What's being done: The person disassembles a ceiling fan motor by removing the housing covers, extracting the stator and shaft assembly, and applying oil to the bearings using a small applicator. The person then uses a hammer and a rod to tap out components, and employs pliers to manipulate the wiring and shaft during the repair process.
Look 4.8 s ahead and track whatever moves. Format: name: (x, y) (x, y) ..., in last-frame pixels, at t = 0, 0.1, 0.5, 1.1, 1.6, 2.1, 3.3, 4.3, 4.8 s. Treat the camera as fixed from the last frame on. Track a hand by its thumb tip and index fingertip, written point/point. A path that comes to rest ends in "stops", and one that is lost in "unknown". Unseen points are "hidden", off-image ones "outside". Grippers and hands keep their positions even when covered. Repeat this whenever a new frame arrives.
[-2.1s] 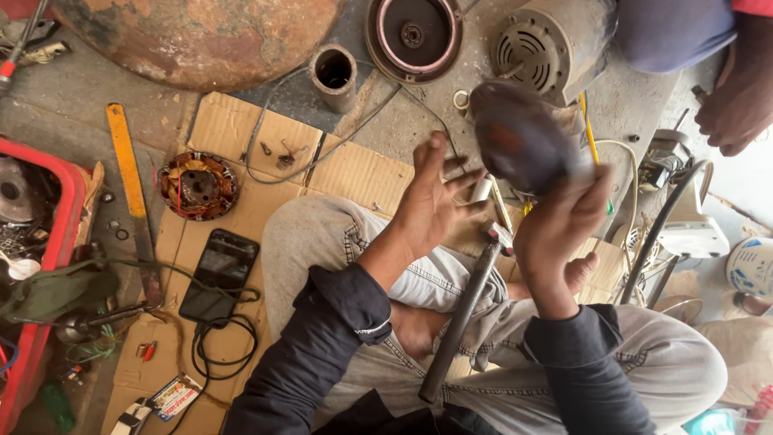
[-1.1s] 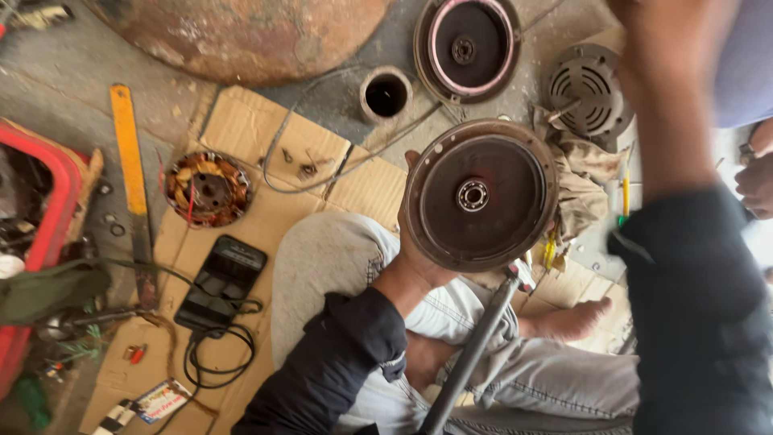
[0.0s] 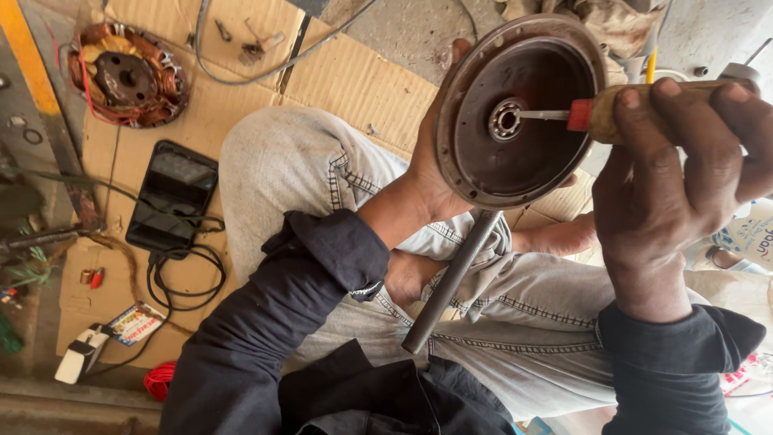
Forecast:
round fan motor cover with bearing, purple-grey outside: (521, 112) (522, 112) (521, 108) (520, 115) (519, 117) (516, 110) (521, 101) (523, 104) (490, 61)
small oil bottle with red cap and nozzle: (652, 109) (651, 108) (649, 108) (649, 113) (649, 114) (656, 117) (638, 129) (642, 95) outside
left hand: (452, 53)/(552, 66) (454, 54)/(555, 65) (450, 53)/(551, 64) (453, 61)/(546, 72) (453, 62)/(548, 72) (449, 56)/(548, 64) (449, 43)/(546, 58) (455, 43)/(547, 47) (424, 4)/outside
right hand: (633, 138)/(617, 106) (635, 141)/(616, 111) (634, 140)/(617, 107) (634, 142)/(615, 115) (633, 141)/(613, 116) (638, 145)/(622, 115) (619, 163)/(600, 132) (603, 113)/(606, 91) outside

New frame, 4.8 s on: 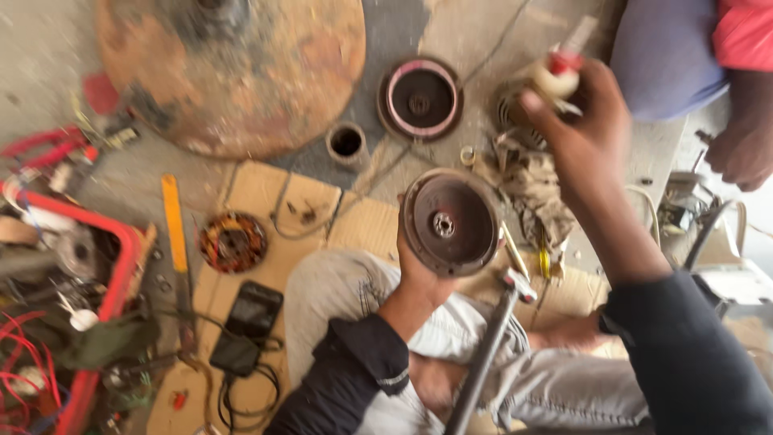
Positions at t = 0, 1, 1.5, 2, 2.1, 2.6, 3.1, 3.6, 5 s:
round fan motor cover with bearing, purple-grey outside: (451, 222) (487, 210) (473, 228) (440, 224) (434, 225) (417, 212) (420, 198) (425, 198) (431, 199)
small oil bottle with red cap and nozzle: (557, 76) (485, 25) stops
left hand: (401, 199)/(453, 187) (424, 189)/(469, 177) (505, 270)/(508, 244) (428, 207)/(464, 226) (425, 204)/(459, 231) (420, 201)/(452, 208) (427, 194)/(459, 188) (428, 196)/(471, 192) (423, 188)/(475, 190)
right hand: (525, 100)/(553, 65) (548, 213)/(525, 179) (544, 246)/(503, 230) (539, 275)/(503, 232) (521, 265)/(496, 242) (563, 232)/(515, 235) (533, 223)/(491, 219) (544, 220)/(498, 209) (562, 216)/(508, 201)

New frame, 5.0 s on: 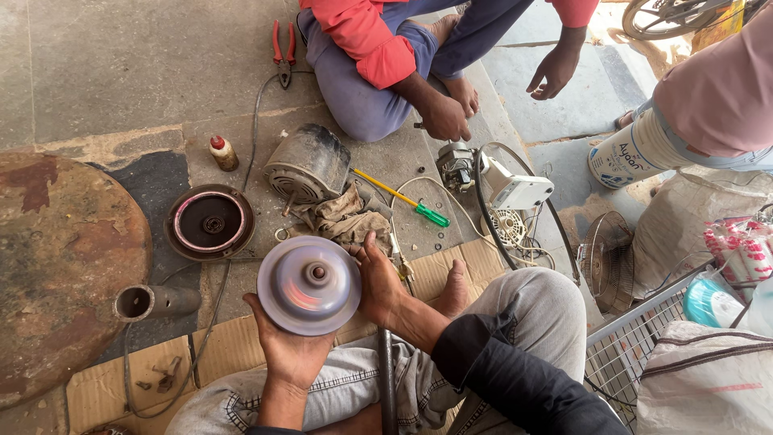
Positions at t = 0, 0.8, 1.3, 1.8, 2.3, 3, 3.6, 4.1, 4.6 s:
round fan motor cover with bearing, purple-grey outside: (309, 285) (321, 281) (279, 272) (195, 233) (217, 230) (209, 224) stops
pale metal fan shaft: (364, 282) (364, 282) (364, 282) (364, 282) (364, 282) (364, 282) (379, 270) (353, 252) (352, 269)
left hand: (246, 296)/(296, 264) (254, 289)/(307, 261) (256, 308)/(285, 300) (284, 301)/(307, 298) (276, 295)/(298, 288) (218, 328)/(224, 325) outside outside outside
right hand: (373, 230)/(335, 248) (368, 233)/(332, 245) (283, 262)/(285, 246) (216, 243)/(202, 246) (244, 270)/(239, 248) (436, 207)/(433, 201) (393, 275)/(398, 260) (367, 266)/(373, 249) (369, 264)/(365, 268)

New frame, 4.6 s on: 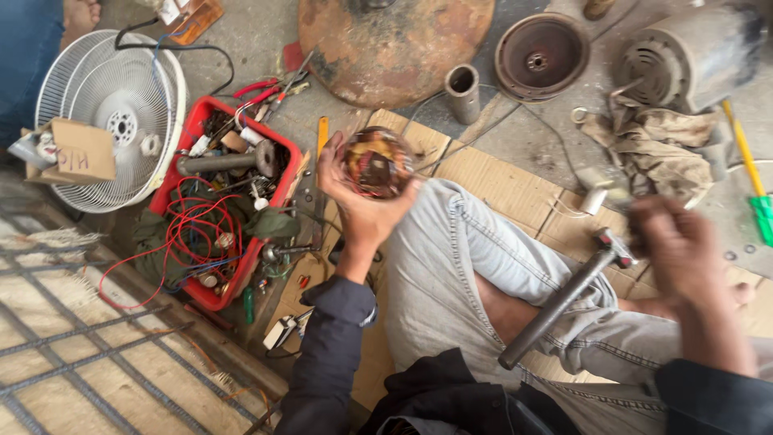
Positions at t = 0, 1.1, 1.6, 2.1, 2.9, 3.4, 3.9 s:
copper-wound fan stator: (376, 164) (646, 199) (654, 171) (660, 219) (675, 257) stops
pale metal fan shaft: (621, 197) hidden (697, 228) (632, 198) (692, 267) (675, 263) (675, 265)
left hand: (415, 179)/(327, 152) (769, 293)/(655, 131) (680, 216)/(581, 95) (764, 303)/(649, 134) outside/(750, 196) (770, 370)/(726, 194) (763, 359)/(684, 194)
right hand: (643, 209)/(631, 211) (687, 234)/(679, 213) (691, 242)/(709, 227) (653, 242)/(676, 224) (718, 240)/(664, 204) (698, 237)/(656, 205) (699, 252)/(685, 210)

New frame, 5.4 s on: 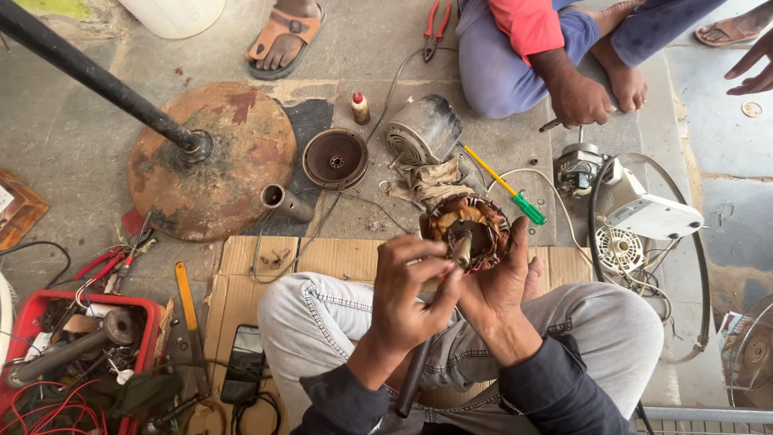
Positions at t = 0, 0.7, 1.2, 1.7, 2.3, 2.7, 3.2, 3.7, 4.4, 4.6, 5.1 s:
copper-wound fan stator: (467, 233) (486, 226) (477, 231) (495, 218) (500, 218) (494, 219) (486, 219) (429, 200) (358, 207) (354, 206) (368, 209)
pale metal fan shaft: (463, 248) (486, 239) (479, 242) (490, 226) hidden hidden hidden hidden hidden hidden hidden
short steel pipe with side hole: (286, 203) (286, 203) (296, 211) (411, 246) (460, 250) (445, 248) (435, 263) (405, 219) (407, 211) (408, 209) (408, 205)
left hand: (461, 274)/(444, 260) (375, 264)/(357, 235) (314, 203)/(301, 201) (423, 290)/(379, 250) (486, 286)/(438, 242) (479, 273)/(431, 229) (473, 275)/(422, 242) (390, 225)/(405, 219) (374, 222)/(393, 196) (396, 228)/(410, 219) (304, 310)/(312, 295)
right hand: (529, 217)/(471, 201) (540, 204)/(476, 200) (537, 208)/(480, 202) (551, 210)/(501, 197) (560, 211)/(512, 198) (555, 215)/(496, 200) (544, 225)/(493, 199) (405, 216)/(453, 194) (348, 239)/(363, 193) (352, 240)/(355, 190) (373, 221)/(379, 215)

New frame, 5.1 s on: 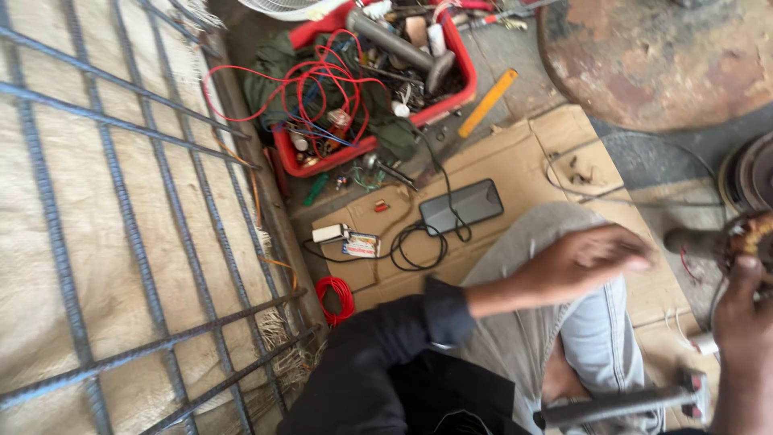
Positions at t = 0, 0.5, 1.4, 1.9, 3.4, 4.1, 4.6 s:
copper-wound fan stator: (751, 248) (757, 268) stops
hammer with grey metal handle: (618, 405) (618, 405) (618, 405) (618, 405) outside outside outside
left hand: (633, 263)/(638, 252) (456, 148)/(449, 137) (416, 22)/(420, 13) (403, 4)/outside outside outside outside
right hand: (746, 269)/(742, 263) (751, 312)/(743, 306) (716, 401)/(730, 407) (701, 395)/(726, 406) outside outside outside

